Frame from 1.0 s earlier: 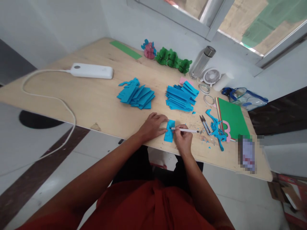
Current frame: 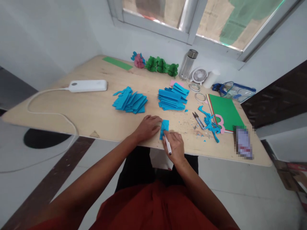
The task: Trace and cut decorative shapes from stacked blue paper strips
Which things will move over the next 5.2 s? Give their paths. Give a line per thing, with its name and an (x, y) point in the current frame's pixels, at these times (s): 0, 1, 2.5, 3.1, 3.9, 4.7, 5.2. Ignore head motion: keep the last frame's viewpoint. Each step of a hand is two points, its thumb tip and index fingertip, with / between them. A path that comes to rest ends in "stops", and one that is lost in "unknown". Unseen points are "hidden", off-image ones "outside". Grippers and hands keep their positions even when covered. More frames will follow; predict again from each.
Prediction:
white pen: (167, 144) (166, 145) (167, 145) (167, 145) (178, 131) stops
left hand: (158, 128)/(163, 125) (159, 136)/(163, 131) (156, 134)/(161, 129) (159, 136)/(162, 130) stops
right hand: (164, 138)/(163, 133) (163, 138)/(163, 134) (164, 138)/(163, 133) (164, 137)/(163, 132) (168, 129)/(169, 130) stops

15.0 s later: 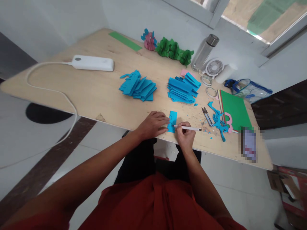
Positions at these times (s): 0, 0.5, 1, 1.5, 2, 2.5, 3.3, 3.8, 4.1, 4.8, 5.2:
white pen: (188, 128) (187, 128) (195, 128) (187, 127) (181, 127) stops
folded blue paper strip: (173, 121) (173, 121) (173, 121) (173, 121) (173, 121) (173, 121) (168, 119) (167, 117) (168, 117) (169, 116) (164, 117)
small curved blue paper template: (172, 121) (172, 121) (172, 121) (169, 119) (163, 120) (160, 109) stops
small metal thread snips: (207, 116) (207, 116) (207, 116) (207, 116) (207, 116) (207, 116) (207, 116) (207, 116) (207, 116) (203, 117) (201, 118)
left hand: (167, 129)/(170, 124) (166, 129)/(169, 123) (167, 129)/(169, 122) (166, 124)/(168, 121) (164, 128)/(165, 126) (159, 121)/(163, 120) (163, 126)/(166, 125) (166, 121)/(163, 117) (167, 123)/(164, 119) (164, 122)/(164, 120) (162, 119)/(160, 114)
right hand: (179, 125)/(178, 128) (177, 126)/(176, 129) (188, 124)/(185, 123) (188, 127)/(184, 118) (187, 126)/(182, 118) (189, 127)/(183, 117) (188, 125)/(186, 118) (190, 124)/(191, 122) (206, 121)/(206, 118) (206, 120)/(206, 117) (205, 123)/(203, 121)

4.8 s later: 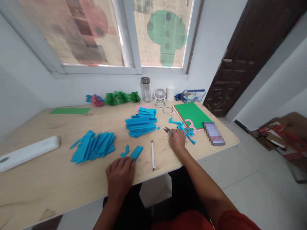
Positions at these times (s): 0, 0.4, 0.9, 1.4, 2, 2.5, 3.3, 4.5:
folded blue paper strip: (136, 154) (133, 157) (137, 154) (140, 124) (136, 130) (130, 129) stops
small metal thread snips: (169, 132) (169, 134) (166, 132) (152, 118) (147, 122) (142, 124) (139, 129) (138, 128)
left hand: (132, 163)/(133, 160) (130, 162)/(128, 157) (129, 162)/(133, 155) (141, 126)/(141, 125) (134, 123)/(134, 128) (128, 123)/(128, 126) (126, 122)/(128, 126) (125, 122)/(127, 126)
right hand: (172, 134)/(171, 132) (173, 137)/(171, 136) (170, 134)/(168, 134) (145, 119)/(145, 121) (142, 123)/(142, 127) (140, 124)/(140, 130) (136, 128)/(140, 136) (135, 128)/(142, 137)

